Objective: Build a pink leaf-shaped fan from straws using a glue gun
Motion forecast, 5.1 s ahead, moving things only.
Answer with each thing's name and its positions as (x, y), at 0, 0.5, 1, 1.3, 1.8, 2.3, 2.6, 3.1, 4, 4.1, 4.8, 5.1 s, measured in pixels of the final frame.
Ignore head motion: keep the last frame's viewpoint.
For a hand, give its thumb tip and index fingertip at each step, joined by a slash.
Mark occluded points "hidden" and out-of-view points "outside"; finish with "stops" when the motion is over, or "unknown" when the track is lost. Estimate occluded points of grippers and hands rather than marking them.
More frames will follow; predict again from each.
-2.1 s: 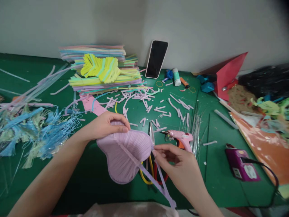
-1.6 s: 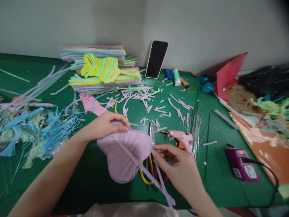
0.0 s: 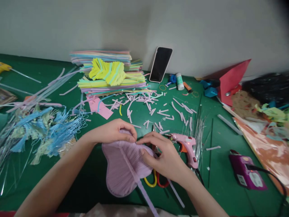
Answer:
pink leaf-shaped fan: (126, 164) (131, 160) (136, 123) (143, 140) (153, 136) (152, 137) (152, 137) (154, 136) (139, 156) (139, 156) (138, 158) (136, 155)
left hand: (136, 141)/(136, 142) (140, 138)/(139, 129) (132, 127)/(145, 125) (136, 129)/(140, 135) (136, 128)/(134, 132) (139, 132)/(136, 135) (141, 131)/(136, 134) (115, 113)/(116, 120) (132, 146)/(138, 130) (132, 145)/(138, 131) (133, 144)/(136, 131) (130, 139)/(131, 129)
right hand: (145, 150)/(136, 145) (147, 160)/(141, 145) (151, 144)/(129, 138) (162, 142)/(174, 117) (162, 136)/(165, 133) (160, 138)/(164, 134) (159, 137)/(163, 135) (162, 138)/(165, 135) (149, 149)/(146, 143) (144, 147)/(140, 147) (143, 148)/(139, 140) (147, 147)/(142, 139)

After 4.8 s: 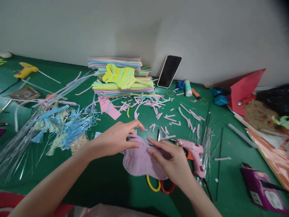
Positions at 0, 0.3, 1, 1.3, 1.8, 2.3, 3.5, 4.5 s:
pink leaf-shaped fan: (144, 158) (142, 156) (137, 151) (137, 151) (139, 152) (138, 150) (139, 155) (141, 159)
left hand: (140, 144)/(144, 133) (137, 139)/(139, 130) (135, 137)/(131, 134) (136, 137)/(131, 136) (137, 139)/(132, 136) (137, 139)/(133, 136) (140, 143)/(136, 139) (142, 150)/(140, 145)
right hand: (150, 149)/(146, 141) (153, 149)/(148, 140) (150, 147)/(149, 137) (150, 148)/(151, 138) (154, 143)/(152, 135) (154, 144)/(151, 137) (154, 141)/(153, 140) (156, 142)/(161, 144)

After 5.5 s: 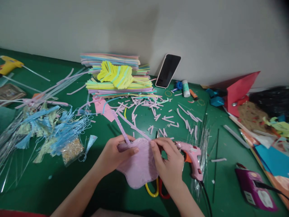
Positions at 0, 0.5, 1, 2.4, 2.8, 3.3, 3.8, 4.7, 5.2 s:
pink leaf-shaped fan: (138, 163) (138, 164) (139, 163) (139, 164) (139, 164) (140, 164) (139, 160) (137, 153) (137, 155)
left hand: (138, 148)/(134, 144) (138, 149)/(135, 144) (137, 148)/(133, 144) (139, 151)/(136, 146) (140, 150)/(135, 145) (139, 149)/(135, 145) (137, 146)/(132, 143) (131, 140)/(127, 135) (136, 147)/(131, 147)
right hand: (154, 143)/(151, 144) (172, 143)/(165, 138) (163, 145)/(163, 148) (152, 145)/(150, 144) (152, 144)/(150, 145) (149, 145)/(149, 140) (149, 143)/(150, 146) (151, 153)/(150, 146) (152, 150)/(149, 147)

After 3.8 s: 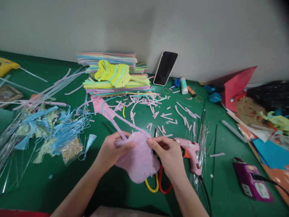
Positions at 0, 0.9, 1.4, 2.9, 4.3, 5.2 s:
pink leaf-shaped fan: (137, 157) (135, 150) (136, 152) (136, 151) (139, 158) (132, 120)
left hand: (136, 144)/(131, 141) (129, 137)/(126, 133) (134, 144)/(129, 145) (134, 143)/(131, 141) (141, 152)/(138, 149) (140, 142)/(150, 126)
right hand: (147, 140)/(148, 143) (149, 149)/(149, 143) (150, 146)/(147, 144) (149, 146)/(147, 142) (145, 135)/(145, 138) (152, 135)/(150, 134)

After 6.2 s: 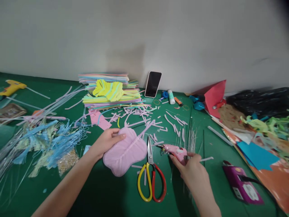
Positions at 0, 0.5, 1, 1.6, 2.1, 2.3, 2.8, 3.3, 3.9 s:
pink leaf-shaped fan: (125, 153) (131, 153) (126, 166) (137, 168) (136, 168) (136, 168) (136, 167) stops
pink hot glue gun: (178, 153) (196, 147) (198, 143) (164, 147) stops
left hand: (129, 137)/(127, 138) (133, 137)/(131, 142) (130, 147)/(125, 151) (139, 150)/(136, 153) (138, 150)/(135, 152) (137, 149)/(135, 152) (136, 149)/(133, 152) stops
right hand: (173, 154)/(186, 155) (183, 151)/(196, 152) (187, 149)/(194, 156) (158, 154)/(162, 161) (157, 154)/(158, 152) (158, 155)/(160, 159) (159, 155)/(167, 166) (160, 156)/(164, 164) (160, 155)/(164, 163)

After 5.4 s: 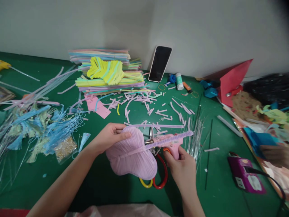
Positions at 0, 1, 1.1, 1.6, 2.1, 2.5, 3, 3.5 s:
pink leaf-shaped fan: (131, 154) (132, 154) (132, 154) (132, 156) (133, 158) (131, 161) (126, 164) (125, 163)
pink hot glue gun: (171, 143) (171, 142) (171, 142) (170, 138) (167, 136) (161, 134) stops
left hand: (132, 137)/(131, 138) (132, 138)/(131, 139) (133, 138)/(131, 139) (134, 137)/(131, 140) (135, 138)/(132, 142) (135, 141)/(129, 145) (137, 148)/(124, 152) (138, 145)/(121, 148)
right hand: (164, 150)/(167, 155) (165, 150)/(167, 154) (165, 149)/(167, 154) (164, 146)/(165, 150) (162, 144)/(163, 149) (179, 139)/(181, 137) (151, 146)/(148, 146) (154, 149)/(145, 150)

